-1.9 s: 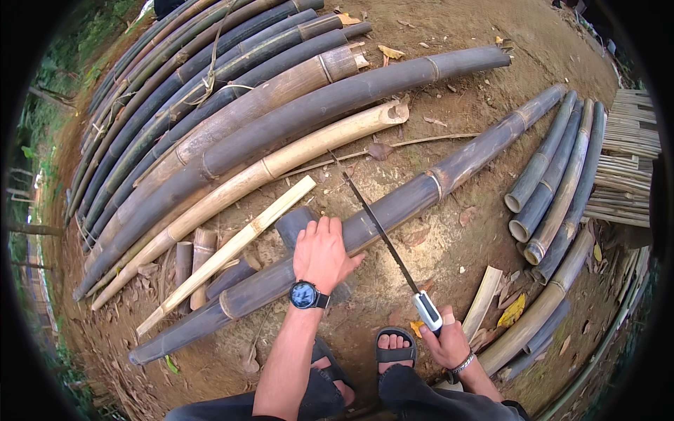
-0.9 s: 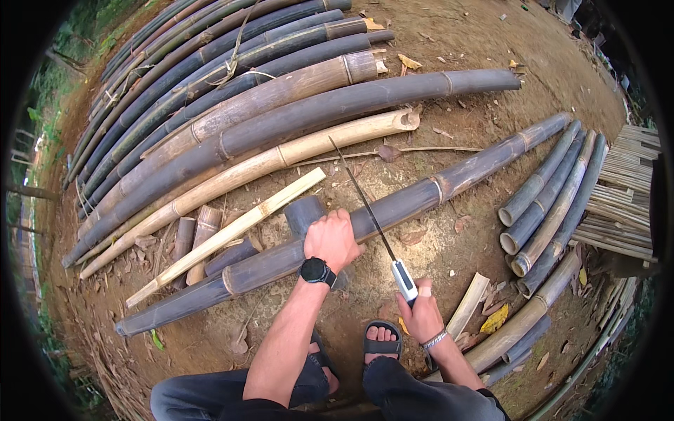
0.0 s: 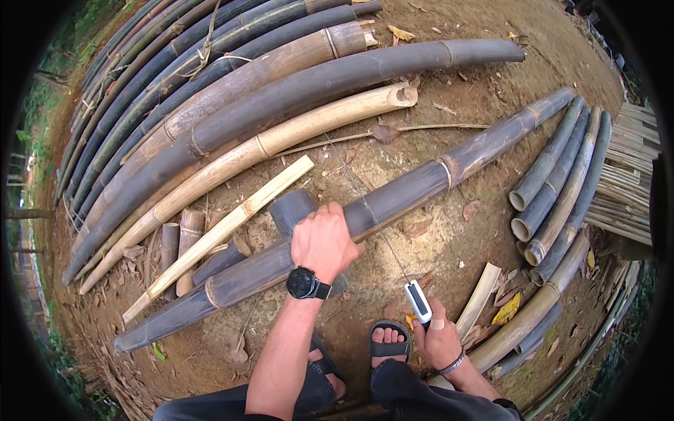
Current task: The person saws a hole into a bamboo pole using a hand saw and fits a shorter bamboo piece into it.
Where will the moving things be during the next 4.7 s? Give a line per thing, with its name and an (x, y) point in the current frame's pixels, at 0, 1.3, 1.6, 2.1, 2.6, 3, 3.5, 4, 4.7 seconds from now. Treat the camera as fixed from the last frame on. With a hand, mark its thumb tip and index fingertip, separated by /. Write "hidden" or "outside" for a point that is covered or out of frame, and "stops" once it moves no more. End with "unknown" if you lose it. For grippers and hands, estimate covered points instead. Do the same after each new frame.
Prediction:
hand saw with white and black handle: (398, 261) (402, 257) (390, 236) (404, 261) (377, 219) (387, 232) (404, 270) (380, 221) (378, 221)
long dark bamboo pole: (358, 219) (343, 222) (342, 222) (344, 222) (340, 222) (342, 220) (345, 224) (340, 219) (338, 218)
right hand: (413, 324)/(429, 299) (416, 326)/(434, 310) (409, 314)/(428, 294) (418, 326)/(436, 309) (401, 302)/(419, 283) (408, 314)/(427, 295) (413, 332)/(432, 316) (404, 305)/(422, 286) (404, 304)/(421, 287)

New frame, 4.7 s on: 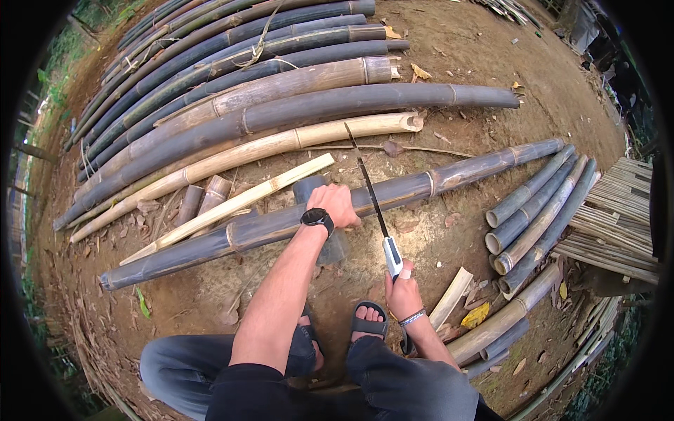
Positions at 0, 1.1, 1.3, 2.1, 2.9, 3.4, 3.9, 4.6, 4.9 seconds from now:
hand saw with white and black handle: (379, 215) (382, 223) (394, 250) (386, 225) (394, 241) (396, 245) (379, 217) (378, 223) (380, 217)
right hand: (390, 286)/(406, 275) (392, 296)/(409, 283) (397, 308)/(413, 297) (396, 296)/(413, 282) (402, 300)/(418, 289) (402, 307)/(419, 295) (392, 281)/(408, 271) stops

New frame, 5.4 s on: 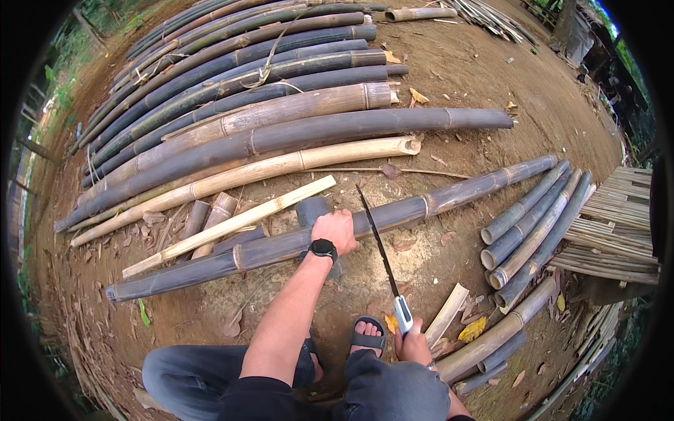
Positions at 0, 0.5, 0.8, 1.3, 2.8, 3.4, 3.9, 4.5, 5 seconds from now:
hand saw with white and black handle: (388, 269) (381, 244) (390, 263) (379, 243) (389, 277) (377, 243) (390, 273) (386, 272) (381, 248)
right hand: (393, 324)/(410, 312) (393, 308)/(409, 298) (395, 321)/(412, 309) (389, 307)/(403, 298) (394, 331)/(410, 321) (388, 309)/(404, 299) (393, 326)/(409, 317) (390, 322)/(406, 314) (386, 310)/(402, 301)

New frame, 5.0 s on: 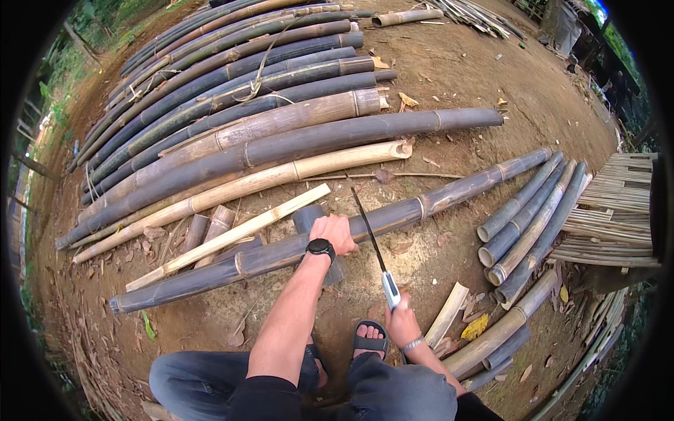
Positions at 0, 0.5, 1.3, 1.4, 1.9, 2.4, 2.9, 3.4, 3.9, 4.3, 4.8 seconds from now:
hand saw with white and black handle: (378, 252) (376, 264) (382, 266) (368, 240) (389, 276) (369, 239) (388, 284) (375, 254) (386, 267) (389, 283) (375, 249)
left hand: (353, 249)/(337, 233) (348, 250)/(332, 233) (350, 250)/(335, 234) (347, 251)/(332, 235) (350, 249)/(333, 235) (348, 251)/(333, 234) (349, 249)/(332, 231) (350, 250)/(333, 235) (338, 256)/(318, 216) (334, 255)/(318, 233) (332, 254)/(315, 232)
right hand: (387, 313)/(403, 303) (386, 315)/(402, 303) (393, 324)/(408, 313) (385, 308)/(399, 297) (394, 325)/(409, 313) (386, 304)/(401, 293) (396, 331)/(411, 322) (389, 312)/(406, 299) (395, 314)/(413, 301) (399, 336)/(416, 324) (392, 313)/(408, 301)

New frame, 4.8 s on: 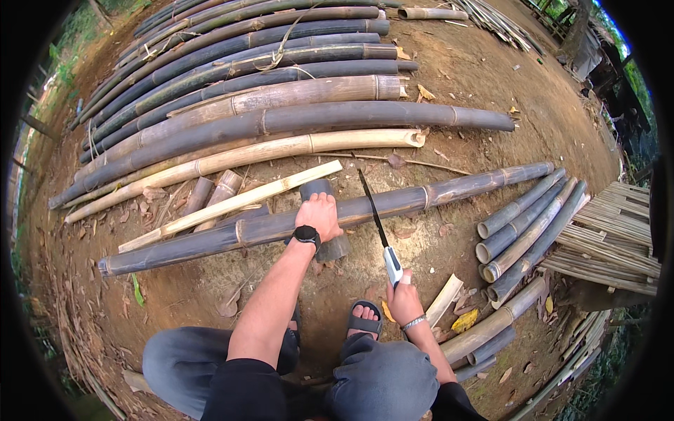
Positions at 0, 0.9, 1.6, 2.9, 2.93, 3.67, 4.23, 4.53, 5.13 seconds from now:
hand saw with white and black handle: (381, 232) (394, 256) (398, 261) (392, 265) (394, 268) (391, 253) (386, 250) (390, 247) (386, 238)
right hand: (391, 296)/(407, 286) (398, 308)/(415, 301) (399, 315)/(417, 304) (395, 314)/(411, 305) (396, 315)/(412, 306) (396, 306)/(409, 299) (395, 296)/(410, 285) (398, 299)/(415, 288) (395, 303)/(411, 294)

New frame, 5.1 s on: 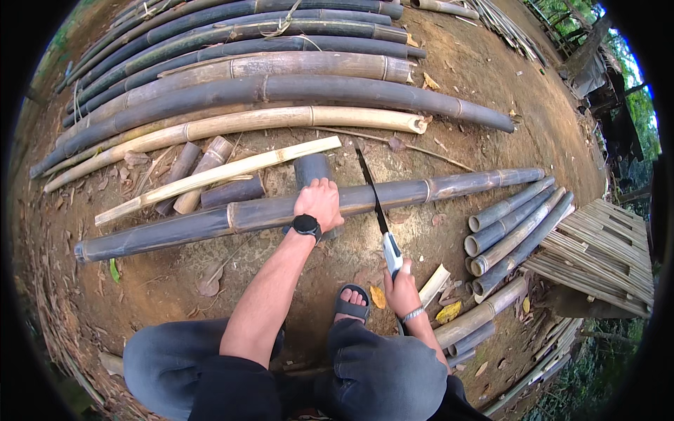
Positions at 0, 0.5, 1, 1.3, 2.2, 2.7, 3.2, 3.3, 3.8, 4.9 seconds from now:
hand saw with white and black handle: (382, 221) (397, 261) (387, 254) (385, 256) (368, 208) (369, 244) (367, 212) (367, 247) (372, 223) (368, 222)
right hand: (387, 289)/(403, 281) (397, 313)/(412, 308) (393, 315)/(411, 305) (388, 317)/(405, 307) (371, 271)/(384, 266) (375, 293)/(387, 290) (369, 277)/(380, 275) (372, 295)/(384, 291) (376, 296)/(389, 292) (374, 283)/(389, 275)

